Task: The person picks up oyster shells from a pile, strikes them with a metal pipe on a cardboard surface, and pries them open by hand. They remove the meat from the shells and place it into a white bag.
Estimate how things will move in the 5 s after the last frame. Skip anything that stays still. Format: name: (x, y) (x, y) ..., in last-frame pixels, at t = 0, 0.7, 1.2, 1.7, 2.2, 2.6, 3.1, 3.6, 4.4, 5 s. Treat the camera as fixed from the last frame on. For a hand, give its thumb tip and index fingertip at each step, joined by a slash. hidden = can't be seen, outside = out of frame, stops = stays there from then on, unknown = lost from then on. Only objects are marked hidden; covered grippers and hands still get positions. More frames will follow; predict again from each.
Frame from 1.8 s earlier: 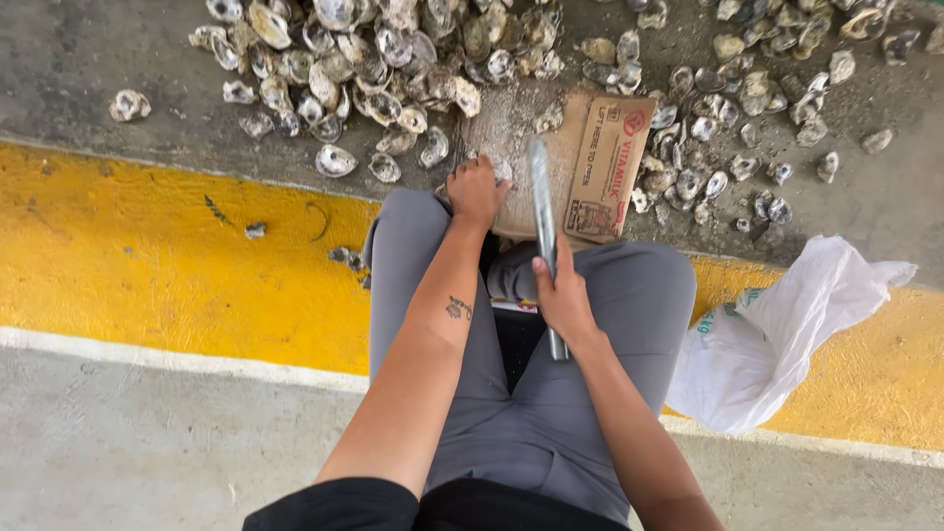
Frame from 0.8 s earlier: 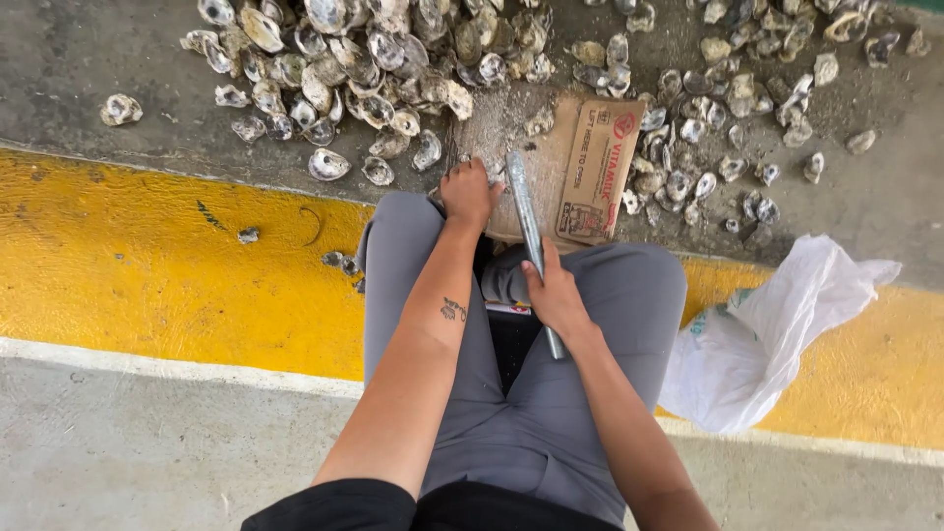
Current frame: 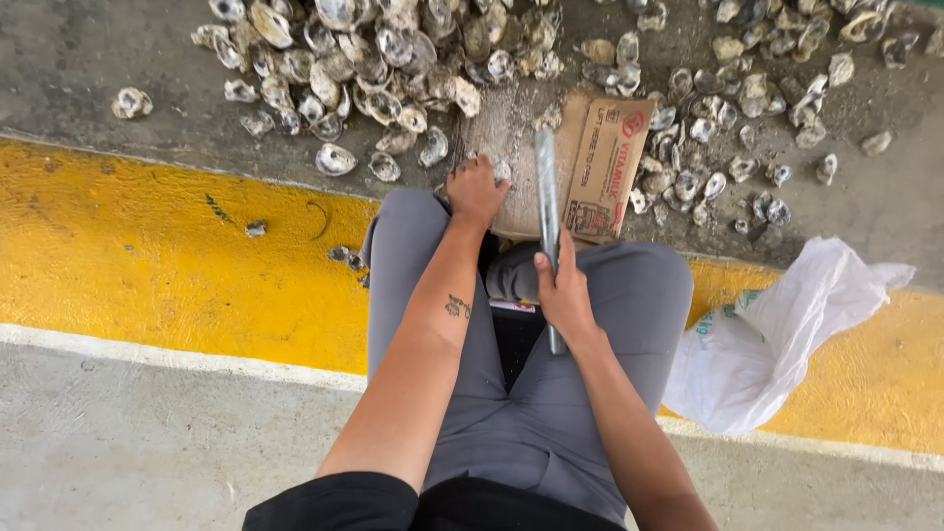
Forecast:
metal pipe: (550, 240) (548, 239) (543, 256) (611, 245) (606, 266) (612, 280) (612, 280) (612, 280) (601, 243) (548, 254)
pale oyster shell: (499, 171) (499, 166) (500, 175) (481, 160) (445, 59) hidden hidden hidden hidden hidden
dark gray oyster shell: hidden hidden hidden hidden hidden hidden (686, 140) (611, 167) (496, 178) (495, 171)
left hand: (508, 187)/(479, 165) (508, 182)/(479, 161) (511, 183)/(483, 165) (487, 169)/(474, 171) (461, 73)/(459, 64) (501, 175)/(494, 162) (509, 186)/(502, 173) (591, 208)/(594, 152) (490, 183)/(485, 172) (491, 182)/(491, 178)
right hand: (537, 257)/(560, 226) (536, 257)/(559, 224) (536, 258)/(559, 224) (609, 262)/(613, 221) (611, 277)/(612, 241) (634, 228)/(646, 209) (681, 144)/(684, 126) (654, 194)/(643, 184) (595, 243)/(589, 241) (537, 255)/(539, 249)

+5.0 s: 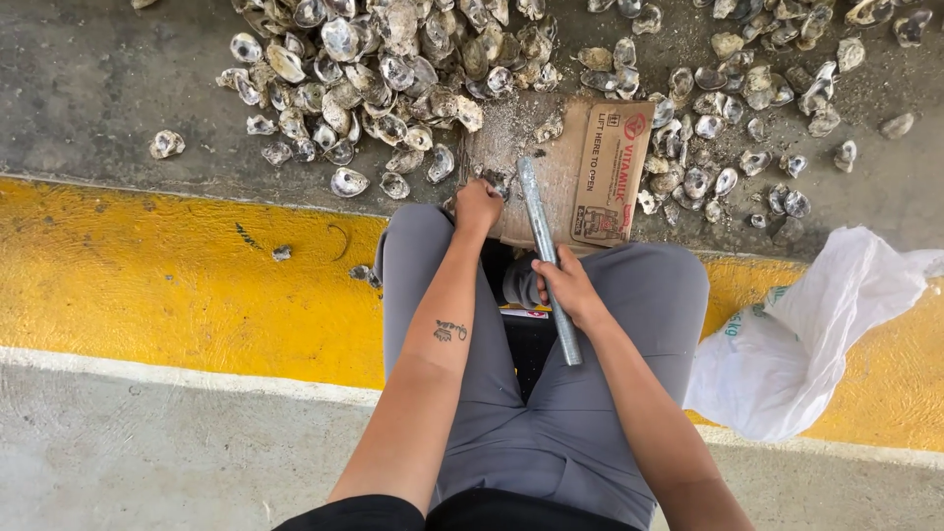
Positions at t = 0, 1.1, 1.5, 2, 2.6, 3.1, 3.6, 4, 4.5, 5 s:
left hand: (490, 194)/(491, 190) (498, 197)/(495, 204) (500, 196)/(501, 211) (499, 197)/(499, 212) (498, 197)/(499, 211) (496, 199)/(497, 215) (496, 199)/(498, 210) (497, 198)/(497, 207) (489, 194)/(487, 175) (502, 207)/(491, 177)

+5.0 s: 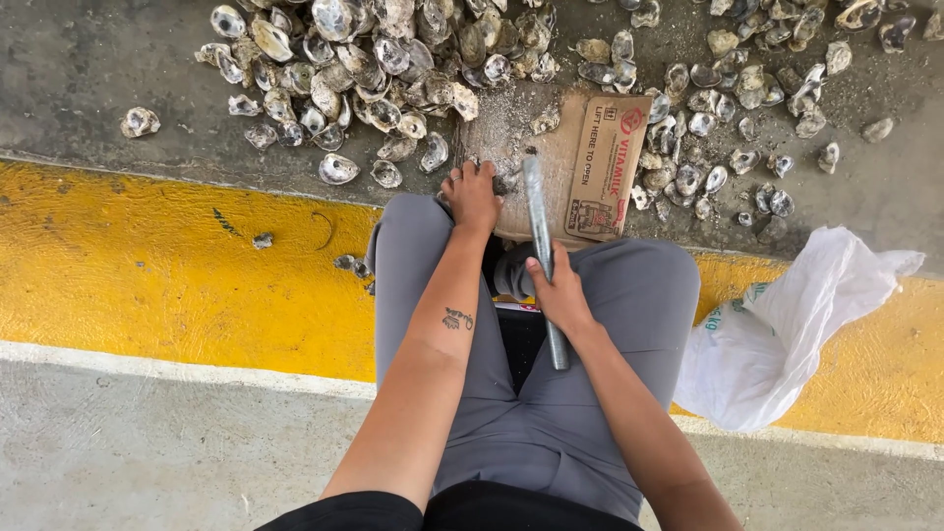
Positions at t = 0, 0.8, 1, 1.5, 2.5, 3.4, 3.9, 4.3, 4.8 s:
metal pipe: (546, 261) (545, 263) (555, 248) (541, 263) (561, 268) (608, 254) (616, 268) stops
dark gray oyster shell: (499, 184) (500, 183) (501, 181) (500, 179) (467, 147) hidden hidden hidden hidden
white and gray oyster shell: outside outside outside outside outside outside outside outside (516, 124)
left hand: (500, 199)/(490, 168) (491, 196)/(492, 168) (494, 199)/(489, 168) (491, 200)/(489, 169) (460, 155)/(465, 148) (393, 178)/(388, 168) (466, 188)/(465, 181) (472, 181)/(469, 174) (490, 162)/(499, 161)
right hand: (530, 257)/(548, 239) (528, 262)/(546, 247) (540, 250)/(558, 236) (522, 262)/(539, 251) (547, 262)/(564, 245) (611, 271)/(613, 233) (629, 101)/(635, 82) (629, 65)/(618, 27) (521, 175)/(508, 142)

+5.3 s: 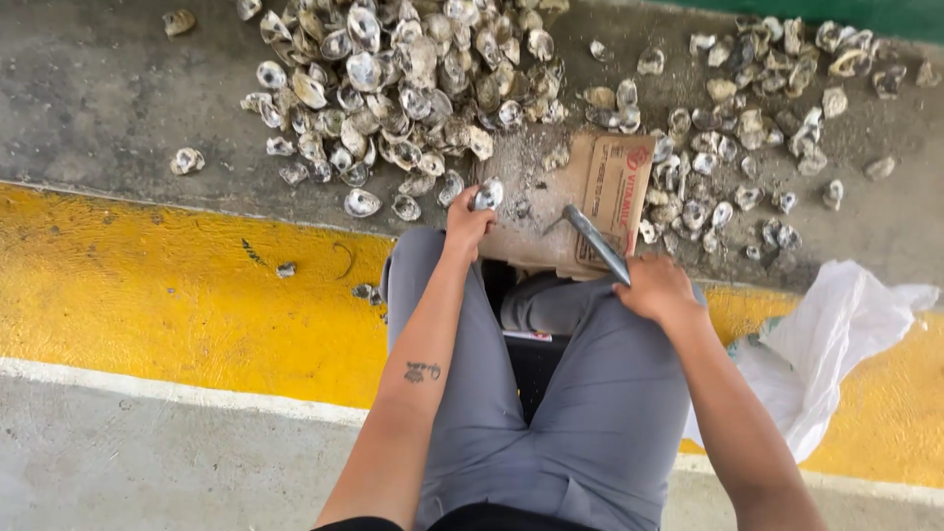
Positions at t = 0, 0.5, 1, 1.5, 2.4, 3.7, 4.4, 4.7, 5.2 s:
metal pipe: (625, 276) (571, 279) (552, 286) (548, 275) (548, 284) (561, 265) (548, 274) (547, 276) (551, 262)
white and gray oyster shell: (488, 196) (497, 195) (500, 213) (501, 210) (504, 211) (497, 195) (505, 198) stops
right hand: (616, 296)/(632, 270) (557, 276)/(563, 274) (541, 284)/(558, 266) (533, 284)/(551, 259) (538, 284)/(555, 260) (543, 275)/(561, 253) (537, 279)/(554, 256) (538, 277)/(556, 254) (537, 269)/(557, 245)

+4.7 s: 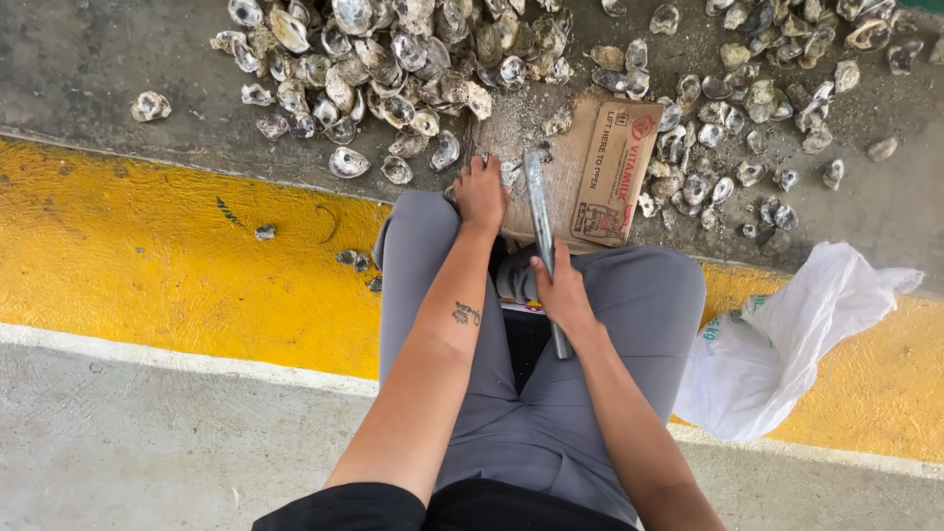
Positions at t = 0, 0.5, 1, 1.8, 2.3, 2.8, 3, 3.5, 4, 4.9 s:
metal pipe: (547, 255) (553, 241) (563, 232) (550, 253) (566, 240) (570, 238) (562, 249) (569, 228) (556, 249) (567, 228)
right hand: (540, 258)/(559, 233) (540, 250)/(562, 224) (545, 247)/(570, 224) (545, 245)/(569, 219) (548, 245)/(570, 218) (555, 246)/(580, 219) (549, 249)/(571, 221) (552, 244)/(579, 215) (547, 254)/(568, 224) (550, 248)/(576, 216)

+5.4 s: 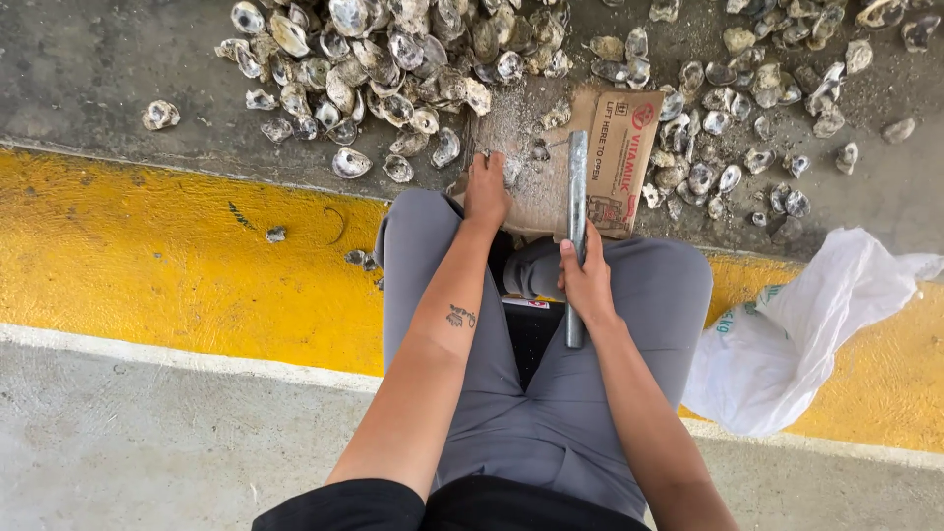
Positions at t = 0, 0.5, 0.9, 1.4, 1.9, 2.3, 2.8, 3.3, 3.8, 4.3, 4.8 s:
metal pipe: (575, 239) (554, 245) (549, 241) (554, 236) (550, 245) (548, 251) (552, 243) (551, 249) (551, 250) (568, 248) (563, 257)
white and gray oyster shell: (509, 168) (507, 161) (501, 160) (508, 167) (505, 168) (503, 171) (510, 172) (508, 172) (505, 173) (516, 187) (517, 184)
left hand: (501, 195)/(500, 158) (500, 167)/(491, 161) (496, 169)/(493, 172) (500, 174)/(488, 174) (501, 176)/(492, 181) (502, 176)/(492, 180) (503, 176)/(491, 180) (501, 177)/(490, 179) (499, 177)/(488, 175) (494, 193)/(497, 176) (511, 199)/(506, 168)
right hand: (563, 244)/(584, 219) (541, 249)/(562, 221) (537, 246)/(558, 218) (539, 249)/(562, 216) (539, 247)/(562, 213) (538, 251)/(560, 219) (540, 252)/(561, 218) (538, 252)/(560, 220) (542, 250)/(559, 222) (557, 250)/(576, 228) (552, 261)/(571, 236)

